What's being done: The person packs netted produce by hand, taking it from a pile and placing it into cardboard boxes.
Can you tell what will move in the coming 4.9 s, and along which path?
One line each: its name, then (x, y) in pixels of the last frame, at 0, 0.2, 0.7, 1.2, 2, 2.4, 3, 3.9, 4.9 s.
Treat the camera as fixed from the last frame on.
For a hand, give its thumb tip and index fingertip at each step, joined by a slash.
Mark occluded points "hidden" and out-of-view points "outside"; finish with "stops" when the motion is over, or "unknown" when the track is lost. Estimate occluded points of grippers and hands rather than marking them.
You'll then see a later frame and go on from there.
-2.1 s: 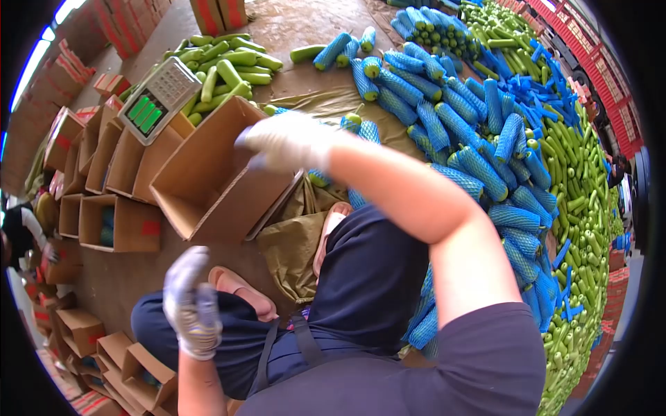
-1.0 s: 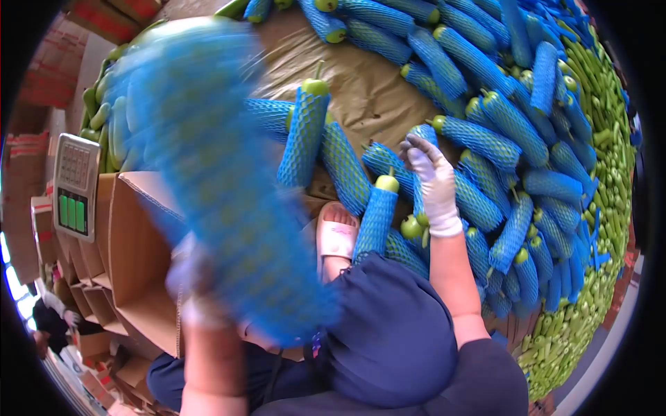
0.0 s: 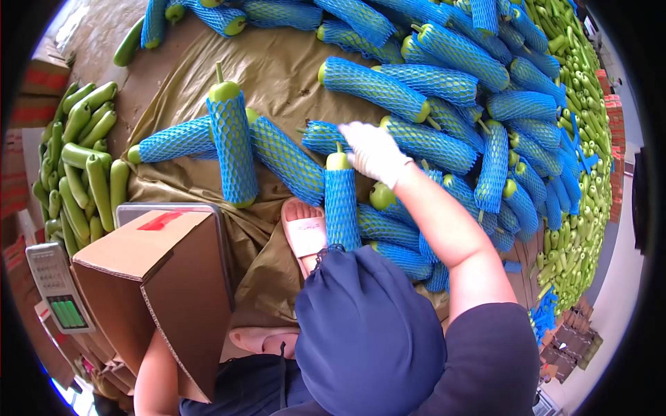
open cardboard box with red tape: (156, 296) (156, 296) (182, 309) (173, 301) stops
green gourd in blue net: (429, 144) (429, 144) (426, 148) (451, 172) (451, 172) (451, 172) (451, 172) (451, 172) hidden
green gourd in blue net: (455, 123) (455, 123) (455, 123) (455, 123) (495, 145) hidden (195, 335) hidden hidden
thick green gourd in blue net: (462, 56) (462, 56) (462, 56) (462, 56) (462, 56) (462, 56) (455, 57) (472, 142) (472, 142)
green gourd in blue net: hidden hidden hidden hidden hidden hidden hidden (456, 49) outside
left hand: (178, 296)/(166, 271) (182, 288)/(170, 264) (193, 279)/(181, 251) (217, 283)/(204, 257) outside unknown
right hand: (351, 155)/(342, 126) (357, 155)/(357, 126) (433, 172)/(446, 147) (471, 166)/(478, 150) (509, 180)/(494, 180) (510, 383)/(540, 330) (470, 85)/(477, 48) (465, 56)/(477, 48) (534, 274)/(475, 192)

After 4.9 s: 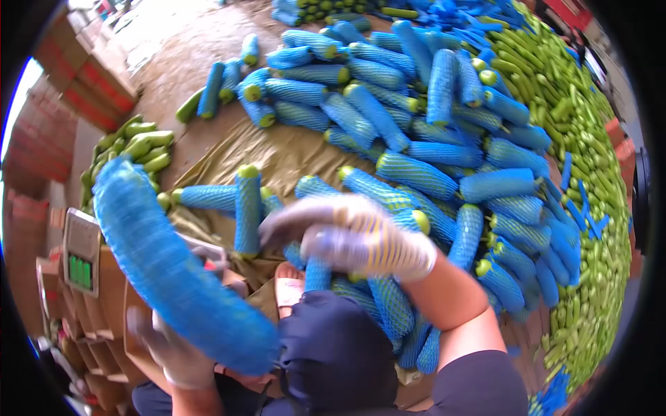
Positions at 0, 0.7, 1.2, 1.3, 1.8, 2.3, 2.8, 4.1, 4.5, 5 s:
open cardboard box with red tape: (151, 328) (151, 328) (151, 328) (151, 328) (164, 336) (137, 303) (143, 274) (142, 275) (142, 275) (118, 301)
thick green gourd in blue net: (406, 223) (406, 223) (406, 223) (406, 223) (406, 223) (406, 223) (406, 223) (358, 208) (352, 205) hidden
green gourd in blue net: (177, 270) (142, 321) (182, 348) (170, 357) stops
slender gourd in blue net: hidden hidden (457, 189) (448, 215) (346, 278) (390, 284) (369, 293) (297, 314) (297, 314) hidden
green gourd in blue net: (317, 275) (317, 275) (317, 275) (317, 275) (317, 275) (317, 275) (317, 275) (317, 275) (325, 272) (59, 291)
left hand: (135, 315)/(181, 254) (165, 356)/(138, 317) (190, 344)/(179, 318) (177, 346)/(166, 323) (196, 370)/(185, 350) (125, 315)/(115, 300) (136, 317)/(132, 304) (120, 320)/(113, 301) (119, 304)/(113, 286) (134, 323)/(132, 311)
right hand: (305, 255)/(279, 216) (451, 165)/(449, 140) (461, 191)/(460, 177) (461, 209)/(451, 205) (376, 271)/(373, 241) (381, 291)/(403, 258) (381, 301)/(387, 284) (332, 239)/(345, 209) (335, 242)/(331, 243) (78, 314)/(61, 284)

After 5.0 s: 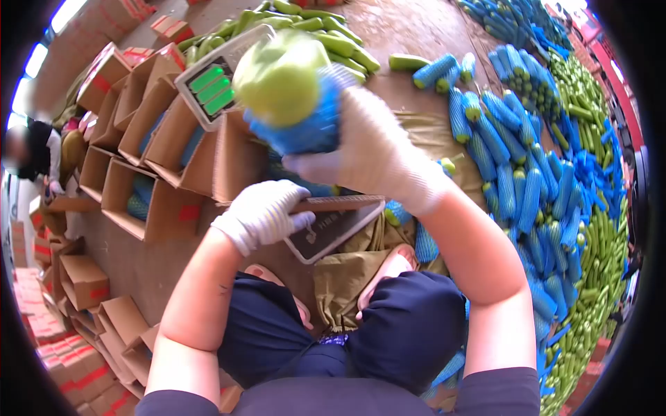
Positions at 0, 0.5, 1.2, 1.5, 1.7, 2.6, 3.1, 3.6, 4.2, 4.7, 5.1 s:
open cardboard box with red tape: (265, 166) (277, 145) (299, 156) (301, 158) (301, 158) (301, 158) (301, 158) (301, 158) (301, 158) (266, 187) (168, 277)
green gourd in blue net: (361, 288) (361, 288) (361, 288) (361, 288) (361, 288) (307, 147) (314, 185) (322, 194) (329, 200) stops
green gourd in blue net: (293, 99) (278, 153) (319, 158) (326, 127) (417, 77) (456, 57) (452, 71) (269, 129) (303, 170) (164, 268) (164, 268)
left hand: (309, 217)/(304, 199) (234, 137)/(234, 120) (294, 188)/(296, 140) (301, 183)/(290, 113) (318, 117)/(338, 97) (298, 141)/(298, 111) (270, 179)/(270, 160) (302, 194)/(313, 170) (249, 183)/(245, 164) (204, 232)/(205, 236) (137, 310)/(136, 307)
right hand: (297, 163)/(299, 94) (334, 100)/(340, 84) (359, 170)/(365, 140) (366, 151)/(355, 134) (427, 90)/(400, 71) (430, 93)/(444, 62) (426, 92)/(442, 64) (299, 157)/(300, 65) (303, 173)/(298, 145) (350, 181)/(358, 176) (214, 270)/(221, 267)

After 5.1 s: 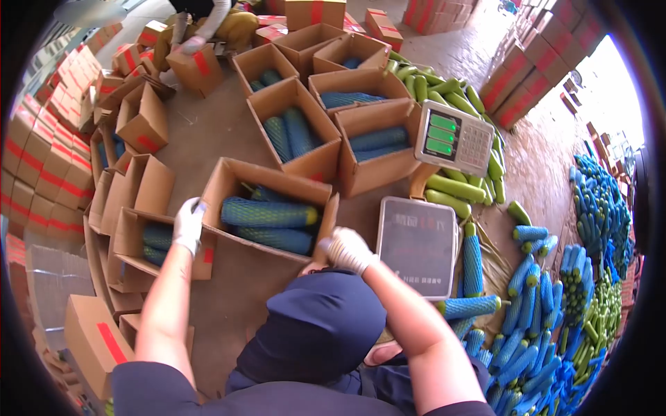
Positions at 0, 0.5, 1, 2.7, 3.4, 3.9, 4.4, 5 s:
open cardboard box with red tape: (268, 211) (254, 186) (251, 175) (238, 142) stops
open cardboard box with red tape: hidden hidden hidden (148, 289) (144, 263) (458, 243) (481, 259) (510, 288)
left hand: (204, 203)/(200, 198) (224, 195)/(250, 191) (215, 193)/(239, 196) (196, 331)/(206, 303) (153, 316)/(149, 298) (426, 306)/(425, 293) (476, 291)/(475, 283) (509, 328)/(515, 321)
right hand: (326, 246)/(329, 247) (459, 281)/(457, 273) (475, 313)/(479, 301) (426, 397)/(429, 406) (419, 384)/(428, 393) (403, 393)/(414, 399) (422, 359)/(431, 365) (494, 368)/(502, 358)

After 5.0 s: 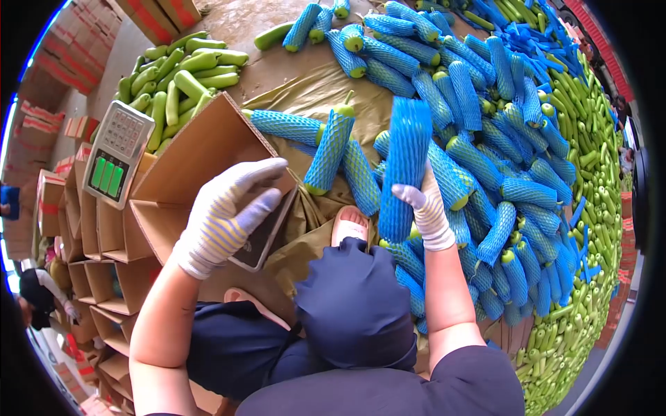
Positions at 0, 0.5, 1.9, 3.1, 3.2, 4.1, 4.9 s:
open cardboard box with red tape: (208, 182) (208, 182) (210, 183) (183, 174) (183, 181) (178, 191) (222, 182)
long-stemmed gourd in blue net: (330, 149) (330, 149) (227, 172) (223, 183) (223, 183) (223, 183) hidden
green gourd in blue net: (360, 177) (360, 177) hidden (381, 131) (330, 82) (243, 190) (243, 190)
left hand: (274, 196)/(281, 166) (155, 155)/(164, 100) (213, 252)/(217, 236) (192, 248)/(185, 221) (206, 260)/(197, 228) (189, 248)/(186, 243) (209, 222)/(204, 201)
right hand: (397, 188)/(403, 152) (338, 107)/(347, 96) (203, 208)/(185, 195) (405, 137)/(362, 130) (338, 115)/(311, 85) (232, 125)/(227, 97) (422, 175)/(437, 152)

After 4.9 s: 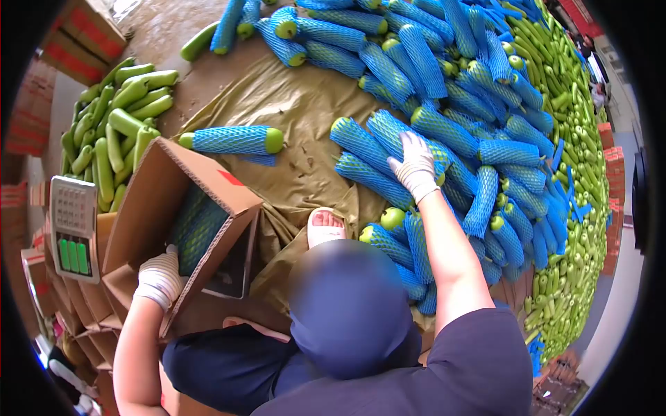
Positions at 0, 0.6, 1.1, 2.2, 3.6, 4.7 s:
open cardboard box with red tape: (179, 229) (182, 224) (170, 213) (199, 236) hidden (145, 289)
left hand: (180, 275)/(168, 254) (171, 254)/(167, 250) (162, 244)/(157, 240) (206, 300)/(173, 271) unknown
right hand: (390, 162)/(402, 133) (386, 189)/(392, 184) (395, 216)/(400, 206) (441, 260)/(444, 247) unknown

